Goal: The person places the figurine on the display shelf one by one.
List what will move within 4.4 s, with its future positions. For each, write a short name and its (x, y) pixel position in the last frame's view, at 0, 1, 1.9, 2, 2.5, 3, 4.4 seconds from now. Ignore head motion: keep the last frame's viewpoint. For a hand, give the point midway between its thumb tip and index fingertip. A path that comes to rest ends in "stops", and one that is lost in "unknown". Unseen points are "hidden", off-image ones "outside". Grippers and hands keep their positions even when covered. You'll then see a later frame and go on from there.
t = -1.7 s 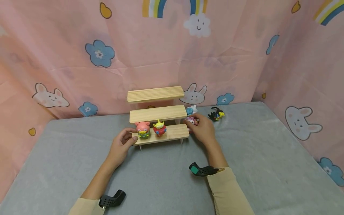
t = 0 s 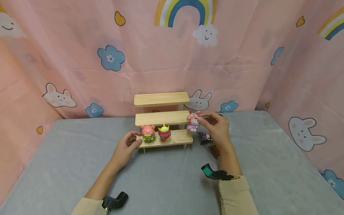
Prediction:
pink and white bunny figurine: (193, 122) (183, 131) stops
right hand: (202, 117) (192, 130) (196, 123) (198, 122) (202, 127) (203, 133) (201, 134)

